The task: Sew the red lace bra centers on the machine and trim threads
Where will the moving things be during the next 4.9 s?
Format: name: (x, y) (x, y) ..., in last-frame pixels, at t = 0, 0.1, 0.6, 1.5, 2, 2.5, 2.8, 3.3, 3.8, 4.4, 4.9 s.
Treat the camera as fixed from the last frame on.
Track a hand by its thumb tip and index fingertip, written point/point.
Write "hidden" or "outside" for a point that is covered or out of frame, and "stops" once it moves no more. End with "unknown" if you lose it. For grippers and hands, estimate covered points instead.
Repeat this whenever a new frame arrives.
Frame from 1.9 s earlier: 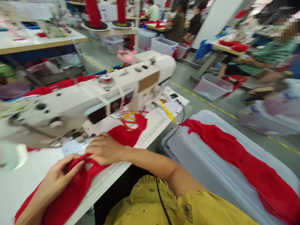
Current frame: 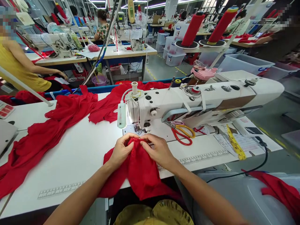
left hand: (137, 142)/(138, 139) (136, 142)/(138, 135) (137, 140)/(137, 146) (134, 147)/(137, 152) (134, 148)/(139, 152) (135, 147)/(139, 152) (136, 147)/(140, 152) (136, 146)/(139, 151) stops
right hand: (143, 141)/(140, 140) (143, 141)/(140, 143) (142, 144)/(143, 147) (146, 146)/(145, 147) (147, 146)/(145, 147) (174, 133)/(172, 132) (184, 129)/(182, 128) (177, 127)/(176, 126) (181, 125)/(179, 126) (181, 124)/(179, 127) (185, 126)/(183, 126)

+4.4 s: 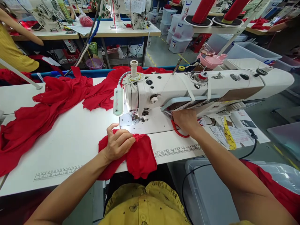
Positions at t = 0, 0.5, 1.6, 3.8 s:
right hand: (180, 114)/(177, 117) (184, 116)/(182, 116) (144, 144)/(149, 146) (143, 147)/(144, 148)

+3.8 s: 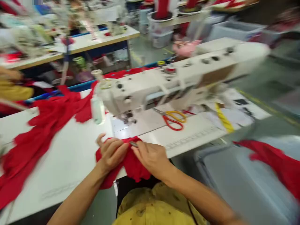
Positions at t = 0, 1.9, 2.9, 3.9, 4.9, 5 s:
red lace bra piece: hidden (122, 157) (120, 144) (123, 142) stops
small metal thread snips: (134, 144) (130, 171) (142, 143) (131, 132) stops
right hand: (131, 150)/(134, 151) (130, 175)/(131, 168) (148, 142)/(137, 138) (128, 132)/(130, 134) stops

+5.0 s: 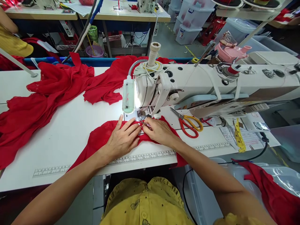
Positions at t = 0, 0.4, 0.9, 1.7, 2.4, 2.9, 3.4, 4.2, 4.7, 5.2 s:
small metal thread snips: (146, 126) (146, 125) (143, 124) (148, 135) (146, 136) (145, 135) (147, 135) (149, 132) (147, 133) (147, 133)
left hand: (139, 137)/(142, 128) (139, 137)/(142, 128) (139, 137)/(141, 129) (128, 140)/(129, 127) (133, 136)/(139, 130) (132, 135)/(139, 129) (135, 135)/(139, 126) (138, 136)/(139, 128) (136, 136)/(140, 128) (133, 137)/(138, 129)
right hand: (145, 126)/(146, 128) (145, 124)/(145, 126) (144, 125)/(145, 125) (156, 132)/(145, 127) (144, 134)/(140, 128) (145, 135)/(140, 125) (145, 135)/(142, 125) (152, 129)/(146, 127) (155, 130)/(144, 127) (154, 130)/(141, 126)

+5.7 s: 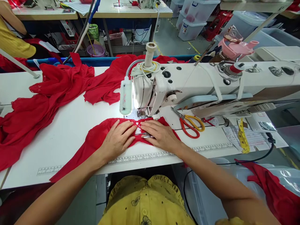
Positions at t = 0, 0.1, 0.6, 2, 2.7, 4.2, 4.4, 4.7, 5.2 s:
red lace bra piece: (137, 133) (136, 131) (137, 131) (137, 134) (140, 137) (137, 142) stops
small metal thread snips: (146, 136) (146, 136) (146, 135) (151, 129) (155, 129) (146, 134) (145, 134) (151, 132) (152, 131)
left hand: (133, 137)/(136, 127) (133, 137)/(135, 126) (136, 138)/(139, 127) (136, 127)/(133, 115) (147, 132)/(137, 137) (146, 135)/(142, 137) (146, 135)/(139, 138) (145, 133)/(139, 137) (146, 134)/(142, 137)
right hand: (144, 136)/(139, 127) (143, 137)/(139, 127) (143, 137)/(141, 126) (153, 126)/(149, 122) (156, 128)/(151, 124) (149, 138)/(152, 141) (152, 138)/(151, 137) (149, 134)/(151, 135) (146, 133)/(147, 137)

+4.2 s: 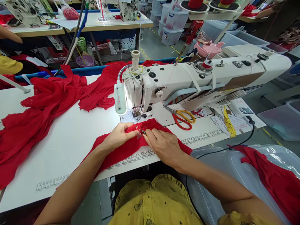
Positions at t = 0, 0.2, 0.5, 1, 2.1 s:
small metal thread snips: (143, 132) (142, 132) (148, 129) (148, 128) (145, 136)
right hand: (146, 135)/(150, 137) (149, 134)/(148, 134) (146, 131)/(148, 132) (143, 130)/(144, 134) (148, 139)/(147, 132)

